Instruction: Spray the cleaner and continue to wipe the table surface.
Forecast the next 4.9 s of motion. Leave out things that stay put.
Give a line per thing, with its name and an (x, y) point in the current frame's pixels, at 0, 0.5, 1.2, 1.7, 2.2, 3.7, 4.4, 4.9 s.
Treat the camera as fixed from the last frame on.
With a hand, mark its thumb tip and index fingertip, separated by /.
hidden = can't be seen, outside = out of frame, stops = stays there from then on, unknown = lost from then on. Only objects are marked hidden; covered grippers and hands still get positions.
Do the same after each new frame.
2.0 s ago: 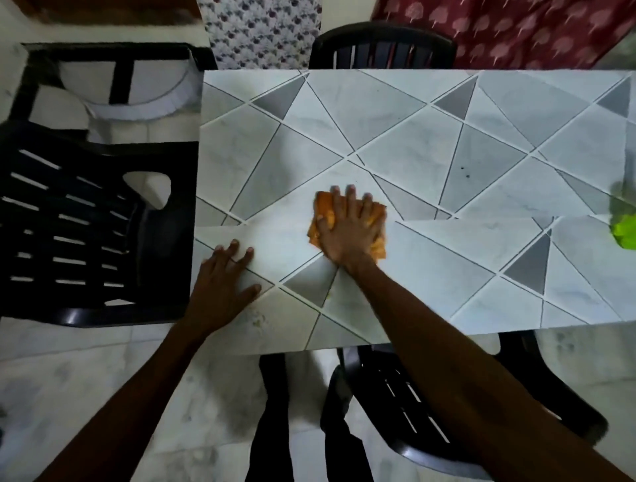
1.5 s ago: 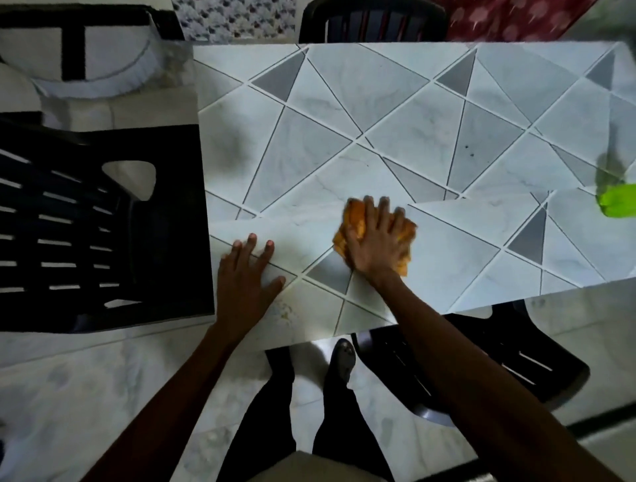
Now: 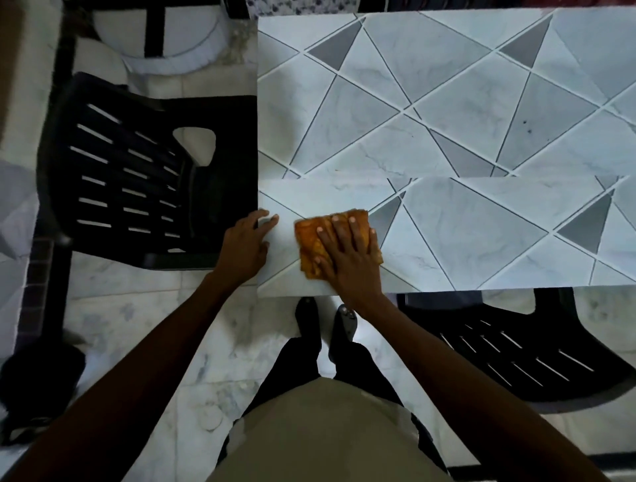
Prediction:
orange cloth: (336, 244) (286, 243) (278, 285) (302, 224) (308, 274) (365, 284) (363, 302) (574, 441)
left hand: (266, 246)/(272, 222) (239, 248)/(242, 231) (249, 230)/(254, 222) (241, 221)/(242, 208) (268, 259)/(273, 229) (274, 252)/(277, 224) (357, 294)/(359, 276) (583, 429)/(581, 404)
right hand: (321, 258)/(325, 229) (256, 264)/(267, 227) (253, 299)/(263, 268) (281, 213)/(298, 186) (281, 278)/(286, 243) (342, 284)/(353, 251) (373, 274)/(383, 281) outside/(601, 416)

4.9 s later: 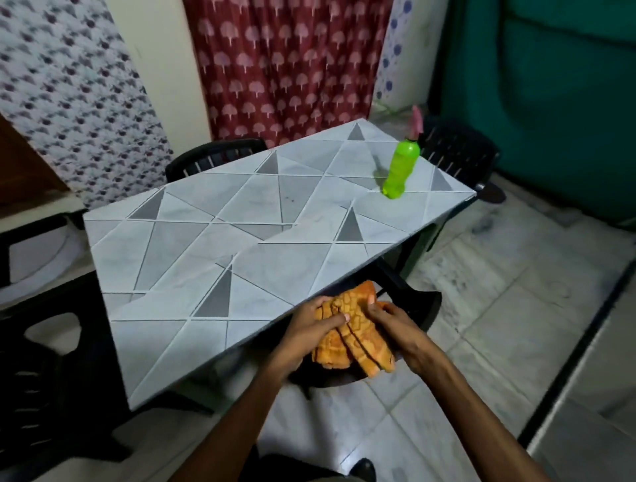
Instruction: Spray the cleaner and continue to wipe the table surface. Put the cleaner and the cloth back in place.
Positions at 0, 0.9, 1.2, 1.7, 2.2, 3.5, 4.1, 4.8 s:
orange cloth: (352, 330) (482, 218) (477, 191) (476, 159) (461, 164) (427, 177) (422, 156) (420, 199)
green spray bottle with pink trigger: (402, 165) (402, 165) (402, 165) (402, 165) (402, 165) (402, 165) (400, 164) (404, 190)
left hand: (347, 319)/(342, 307) (479, 202)/(467, 200) (471, 178)/(465, 173) (452, 143)/(450, 148) (451, 159)/(447, 158) (434, 173)/(409, 178) (417, 150)/(407, 138) (415, 192)/(398, 190)
right hand: (362, 296)/(361, 308) (492, 209)/(486, 182) (482, 187)/(482, 176) (480, 135)/(480, 133) (444, 145)/(444, 147) (430, 170)/(415, 159) (402, 147)/(404, 119) (400, 157)/(383, 158)

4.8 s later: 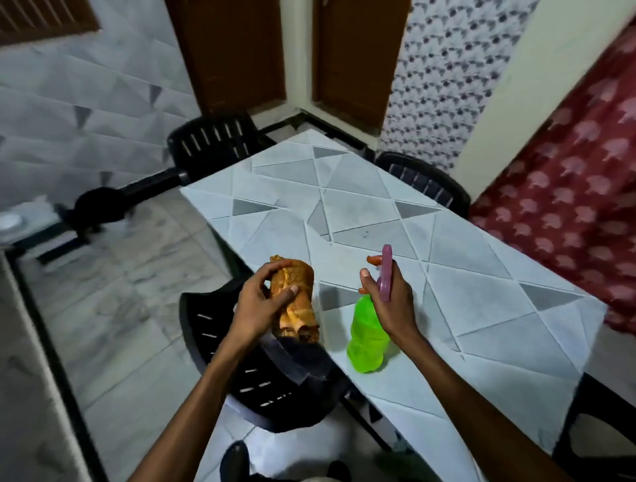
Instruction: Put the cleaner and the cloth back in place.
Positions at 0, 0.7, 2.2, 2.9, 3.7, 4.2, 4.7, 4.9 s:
orange cloth: (294, 300) outside outside outside outside outside (0, 199) (5, 205)
green spray bottle with pink trigger: (371, 326) (124, 259) outside (8, 172) (18, 185) (31, 190) stops
left hand: (298, 288)/(292, 263) outside outside outside outside outside outside outside
right hand: (362, 269)/(369, 259) (62, 208)/(87, 195) outside outside outside/(3, 169) (21, 180)/(22, 177) outside (6, 201)/(4, 200)

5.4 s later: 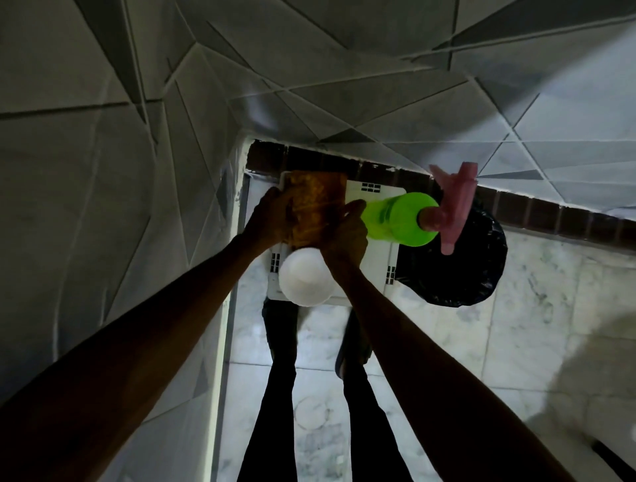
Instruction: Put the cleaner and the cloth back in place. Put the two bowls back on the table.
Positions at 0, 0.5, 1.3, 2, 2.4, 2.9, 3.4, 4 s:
small white bowl: (307, 276) (307, 276) (323, 295) hidden hidden hidden hidden hidden
left hand: (309, 208)/(296, 199) (303, 207)/(289, 178) (306, 275)/(304, 264) unknown
right hand: (327, 215)/(349, 208) (324, 230)/(339, 222) (351, 285)/(355, 281) unknown

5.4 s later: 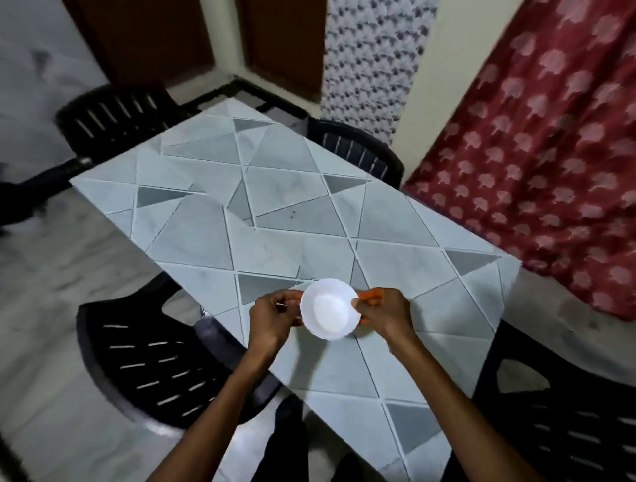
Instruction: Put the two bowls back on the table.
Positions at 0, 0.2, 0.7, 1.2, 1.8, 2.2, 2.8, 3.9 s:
small white bowl: (330, 308) (312, 271) (280, 210) (281, 206) (325, 215) (327, 239) (330, 241) (330, 235)
left hand: (298, 309)/(306, 299) (281, 272)/(289, 263) (256, 209)/(261, 202) (260, 206)/(264, 196) (270, 204)/(265, 200) (273, 205)/(268, 201) (272, 214)/(263, 212) (290, 237)/(292, 238)
right hand: (353, 306)/(357, 303) (331, 271)/(336, 265) (295, 213)/(299, 211) (298, 208)/(299, 209) (338, 221)/(337, 220) (341, 243)/(343, 240) (350, 243)/(352, 241) (342, 249)/(343, 250)

